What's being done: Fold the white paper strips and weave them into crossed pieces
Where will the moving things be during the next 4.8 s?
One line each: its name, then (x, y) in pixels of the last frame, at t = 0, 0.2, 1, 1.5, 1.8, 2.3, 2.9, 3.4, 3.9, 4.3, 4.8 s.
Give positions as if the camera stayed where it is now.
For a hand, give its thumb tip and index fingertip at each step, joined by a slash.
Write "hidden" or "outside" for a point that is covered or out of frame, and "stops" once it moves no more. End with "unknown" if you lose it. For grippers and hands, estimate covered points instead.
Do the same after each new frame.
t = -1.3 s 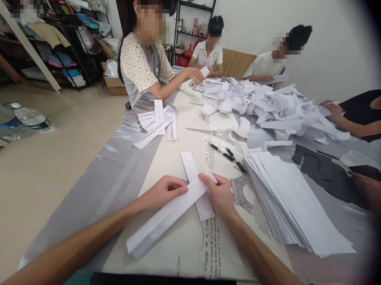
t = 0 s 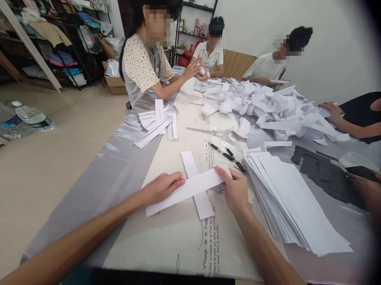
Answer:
long folded white paper strip: (190, 189) (189, 190) (165, 223) (180, 200) (188, 192) (198, 187) (165, 182) (170, 186) (182, 198) (186, 201) (191, 206)
shorter folded white paper strip: (197, 184) (197, 184) (197, 184) (197, 184) (197, 184) (197, 184) (196, 185) (206, 187) (202, 185) (199, 181) (199, 181)
left hand: (183, 180)/(179, 188) (183, 183)/(176, 192) (188, 187)/(177, 195) (184, 185)/(175, 192) (182, 185)/(172, 191) (178, 192)/(170, 195) (176, 165)/(178, 168) (176, 167)/(179, 167) (181, 177)/(183, 171) (184, 179)/(187, 172) (188, 182)/(187, 185)
right hand: (218, 168)/(218, 177) (216, 168)/(218, 179) (191, 182)/(203, 196) (207, 173)/(210, 184) (212, 170)/(217, 182) (223, 166)/(224, 171) (195, 178)/(199, 170) (200, 177)/(202, 177) (199, 176)/(198, 171) (196, 177)/(196, 177) (190, 183)/(193, 189)

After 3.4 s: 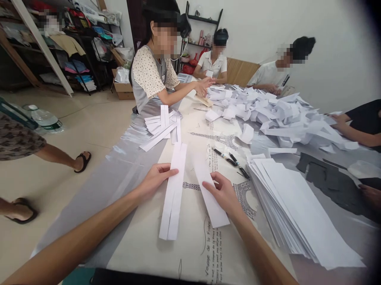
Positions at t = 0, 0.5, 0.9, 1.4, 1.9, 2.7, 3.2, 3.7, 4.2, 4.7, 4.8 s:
long folded white paper strip: (174, 189) (186, 201) (190, 204) (195, 209) (193, 208) (193, 205) (190, 195) (181, 179) (177, 176) (175, 174) (174, 173)
shorter folded white paper strip: (210, 192) (207, 189) (203, 185) stops
left hand: (181, 170)/(183, 171) (186, 180)/(187, 175) (189, 182)/(191, 176) (192, 186)/(191, 188) (191, 181)/(191, 189) (181, 166)/(180, 173) (183, 169)/(179, 181) (170, 156)/(173, 166) (177, 166)/(180, 174) (177, 164)/(176, 170) (177, 164)/(177, 169)
right hand: (204, 181)/(206, 181) (203, 180)/(202, 176) (200, 181)/(200, 181) (194, 187)/(197, 193) (190, 194)/(187, 180) (185, 193)/(188, 202) (188, 191)/(189, 202) (190, 190)/(190, 203) (195, 186)/(190, 200) (197, 185)/(192, 193) (196, 185)/(194, 195)

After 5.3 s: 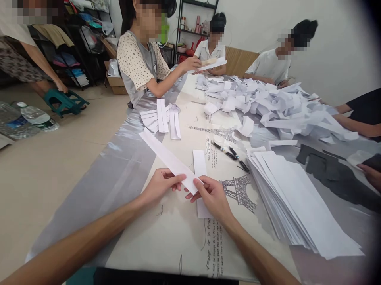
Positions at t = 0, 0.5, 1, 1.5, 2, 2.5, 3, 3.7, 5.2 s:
long folded white paper strip: (170, 161) (168, 161) (168, 162) (167, 161) (167, 165) (170, 166) (169, 166) (153, 161) (182, 162)
left hand: (188, 176)/(186, 182) (189, 176)/(186, 187) (189, 177)/(189, 185) (189, 177)/(189, 184) (190, 181)/(186, 189) (191, 183)/(188, 192) (191, 182)/(183, 196) (183, 174)/(177, 185) (191, 183)/(189, 192)
right hand: (194, 179)/(188, 186) (192, 180)/(190, 189) (189, 183)/(196, 192) (190, 182)/(189, 188) (189, 184)/(188, 190) (188, 187)/(191, 197) (189, 186)/(195, 200) (197, 184)/(195, 183) (187, 189)/(185, 198)

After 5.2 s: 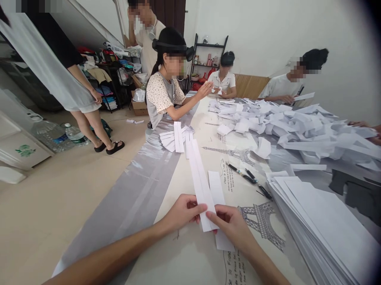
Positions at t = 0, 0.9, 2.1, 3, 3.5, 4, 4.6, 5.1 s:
long folded white paper strip: (201, 183) (203, 182) (212, 176) (207, 179) (202, 182) (197, 189) (189, 189) (187, 186)
left hand: (211, 206)/(208, 215) (210, 204)/(207, 214) (210, 209)/(202, 222) (207, 203)/(197, 218) (206, 202)/(197, 213) (195, 186)/(190, 203) (206, 203)/(202, 217) (196, 186)/(201, 197)
right hand: (206, 212)/(203, 221) (206, 212)/(212, 226) (211, 206)/(219, 222) (209, 209)/(215, 225) (206, 212)/(209, 224) (206, 216)/(217, 228) (210, 211)/(200, 199) (209, 211)/(199, 200)

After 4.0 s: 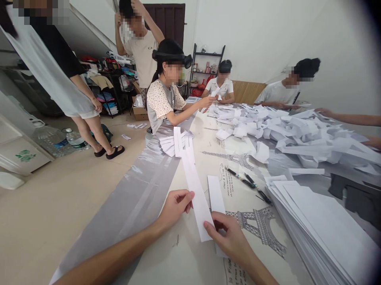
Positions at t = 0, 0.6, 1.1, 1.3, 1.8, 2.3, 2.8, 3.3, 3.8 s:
long folded white paper strip: (196, 194) (189, 194) (187, 191) (190, 193) (188, 194) (191, 198) (198, 212) (207, 227) (217, 237)
left hand: (195, 191)/(190, 208) (206, 208)/(202, 222) (196, 191)/(200, 202) (193, 189)/(199, 197) (186, 181)/(191, 185) (188, 183)/(190, 188) (188, 181)/(191, 188) (202, 198)/(204, 209) (205, 201)/(209, 209)
right hand: (206, 221)/(217, 234) (210, 217)/(200, 204) (209, 216)/(199, 205) (207, 214)/(202, 215) (204, 218)/(202, 229) (206, 221)/(201, 228) (202, 222)/(204, 238) (204, 216)/(203, 231) (207, 212)/(204, 228)

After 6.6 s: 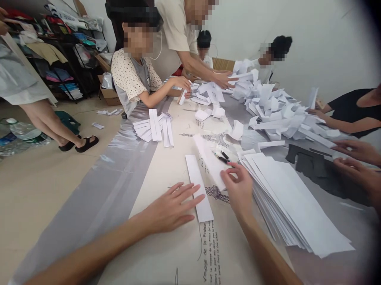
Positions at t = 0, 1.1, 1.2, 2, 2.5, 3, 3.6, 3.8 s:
long folded white paper strip: (211, 162) (194, 202) (197, 199) (195, 196) (195, 195) (195, 196) (194, 193) (194, 192)
left hand: (191, 212)/(200, 195) (189, 219)/(195, 190) (188, 217)/(194, 186) (188, 213)/(196, 196) (188, 213)/(196, 197) (195, 227)/(195, 213) (195, 225)/(196, 221) (195, 226)/(197, 219)
right hand: (225, 170)/(229, 164) (192, 177)/(185, 169) (192, 175)/(184, 166) (192, 174)/(185, 164) (192, 174)/(184, 164) (192, 173)/(184, 164) (194, 178)/(187, 173) (207, 212)/(197, 212)

